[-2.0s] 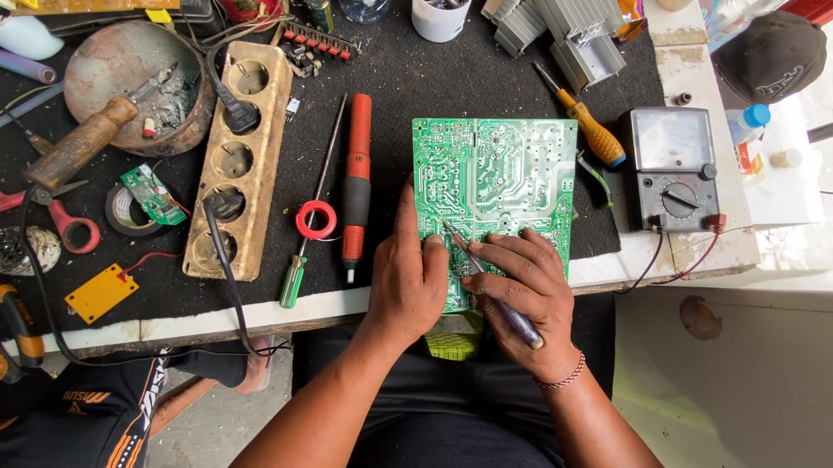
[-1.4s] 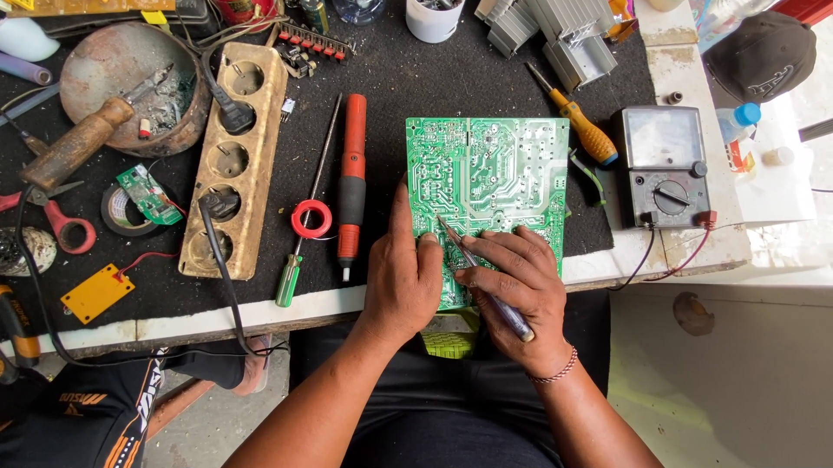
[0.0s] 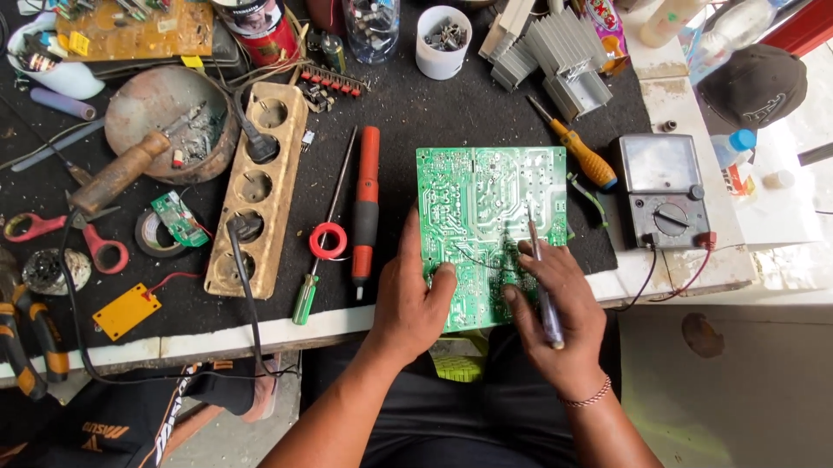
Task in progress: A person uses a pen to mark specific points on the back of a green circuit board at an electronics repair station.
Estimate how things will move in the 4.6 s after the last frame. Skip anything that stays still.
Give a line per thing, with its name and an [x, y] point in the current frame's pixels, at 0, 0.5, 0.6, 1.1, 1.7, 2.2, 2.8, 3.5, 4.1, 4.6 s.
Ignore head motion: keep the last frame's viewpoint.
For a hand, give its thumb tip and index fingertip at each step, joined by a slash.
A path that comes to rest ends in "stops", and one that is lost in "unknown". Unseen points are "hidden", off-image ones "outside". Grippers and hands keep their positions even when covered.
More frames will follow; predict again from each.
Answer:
purple pen-like tester screwdriver: [543, 279] [534, 276] [534, 276] [533, 278] [540, 275] [549, 276] [584, 306] [625, 272] [568, 250] [542, 264]
left hand: [446, 266]/[416, 210] [447, 265]/[417, 205] [447, 264]/[418, 204] [451, 230]/[440, 205] [465, 258]/[425, 195] [461, 261]/[423, 199] [445, 242]/[408, 207] [444, 244]/[412, 206] stops
right hand: [510, 291]/[522, 261] [506, 285]/[513, 260] [505, 285]/[514, 259] [505, 284]/[513, 262] [502, 286]/[516, 260] [514, 280]/[526, 260] [555, 299]/[553, 289] [610, 280]/[628, 241] [555, 246]/[556, 234] [527, 263]/[524, 249]

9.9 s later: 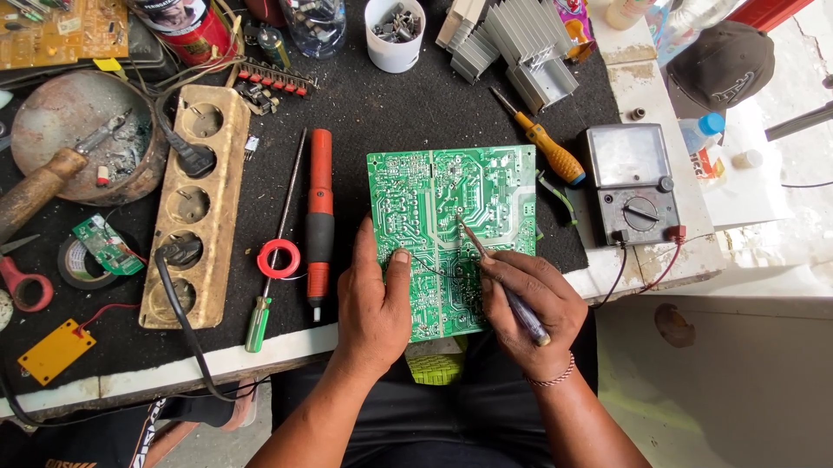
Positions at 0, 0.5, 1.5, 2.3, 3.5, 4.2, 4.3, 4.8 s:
purple pen-like tester screwdriver: [504, 282] [505, 280] [501, 275] [505, 277] [524, 272] [518, 262] [518, 263] [521, 268]
left hand: [402, 254]/[370, 216] [404, 255]/[372, 215] [403, 255]/[371, 215] [402, 254]/[371, 217] [400, 256]/[371, 217] [409, 257]/[371, 208] [412, 259]/[370, 206] [416, 265]/[368, 212]
right hand: [489, 277]/[484, 267] [492, 277]/[488, 266] [484, 272]/[481, 261] [491, 274]/[486, 261] [506, 262]/[499, 248] [481, 283]/[491, 249] [482, 284]/[490, 251] [467, 290]/[486, 266]

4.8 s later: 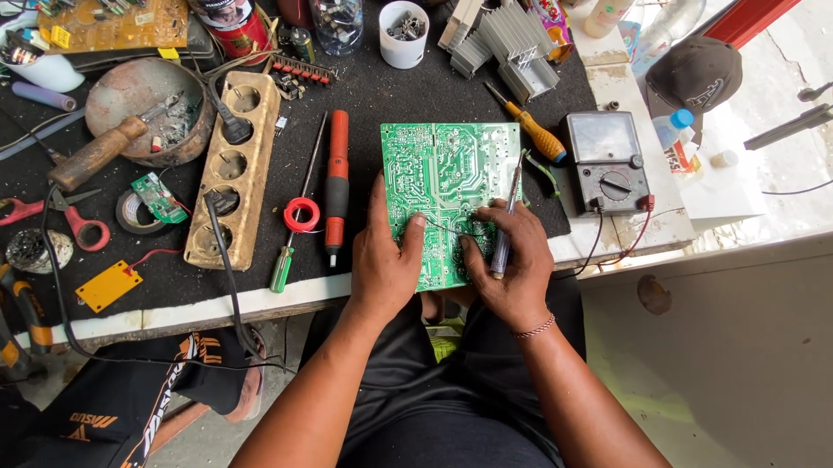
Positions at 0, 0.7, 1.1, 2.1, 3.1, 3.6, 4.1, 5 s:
purple pen-like tester screwdriver: [509, 216] [496, 228] [508, 211] [511, 207] [510, 207] [504, 209] stops
left hand: [420, 215]/[380, 172] [439, 230]/[380, 173] [443, 220]/[381, 173] [432, 225]/[410, 174] [421, 223]/[401, 172] [415, 220]/[382, 161] [410, 219]/[385, 162] [435, 220]/[437, 184]
right hand: [464, 239]/[479, 214] [467, 238]/[467, 227] [479, 216]/[482, 206] [476, 215]/[488, 209] [467, 227]/[485, 210] [465, 228]/[479, 217] stops

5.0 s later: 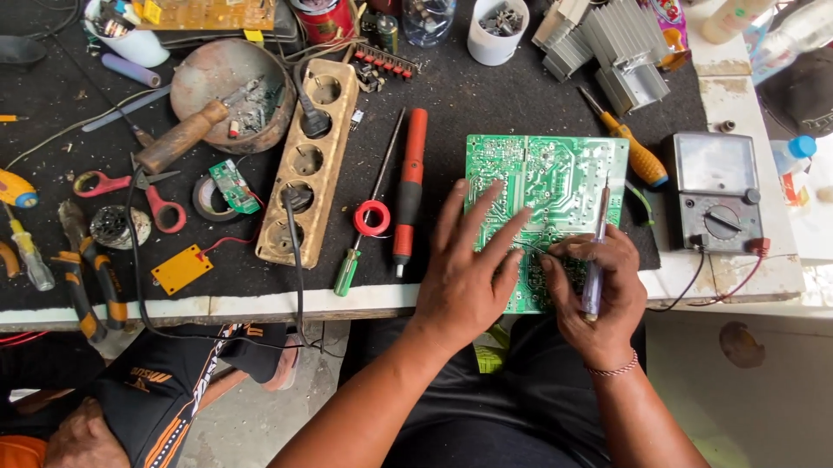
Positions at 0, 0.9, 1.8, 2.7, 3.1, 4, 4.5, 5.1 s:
green circuit board: [543, 224] [535, 225] [541, 225] [542, 217] [529, 214] stops
purple pen-like tester screwdriver: [597, 247] [593, 240] [593, 212] [641, 196] [621, 194] [622, 201] [580, 223] [628, 191]
left hand: [519, 249]/[529, 210] [515, 263]/[519, 245] [524, 265]/[513, 194] [495, 246]/[456, 176] [490, 240]/[448, 175] [492, 244]/[507, 216] [508, 242]/[520, 230] [504, 239]/[512, 232]
right hand: [542, 259]/[569, 258] [550, 260]/[567, 240] [541, 236]/[560, 204] [582, 216]/[621, 174] [565, 216]/[602, 172] [579, 248]/[586, 218] [539, 244]/[542, 233] [580, 237]/[587, 212]

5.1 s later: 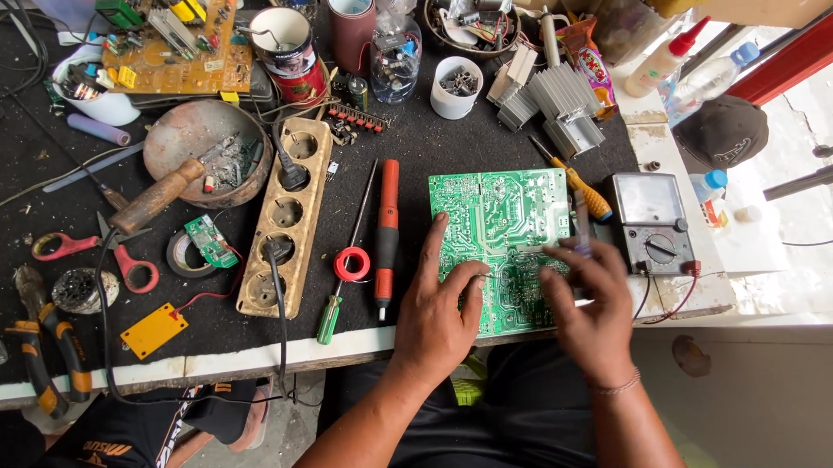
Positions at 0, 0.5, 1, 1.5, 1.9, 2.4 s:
left hand: [479, 277]/[486, 270] [485, 283]/[483, 260] [485, 288]/[484, 251] [483, 271]/[472, 218] [414, 56]/outside [481, 68]/[467, 29]
right hand: [545, 270]/[549, 247] [554, 247]/[572, 231] [500, 289]/[519, 251] [494, 279]/[501, 247] [491, 279]/[500, 246] [496, 273]/[502, 241]

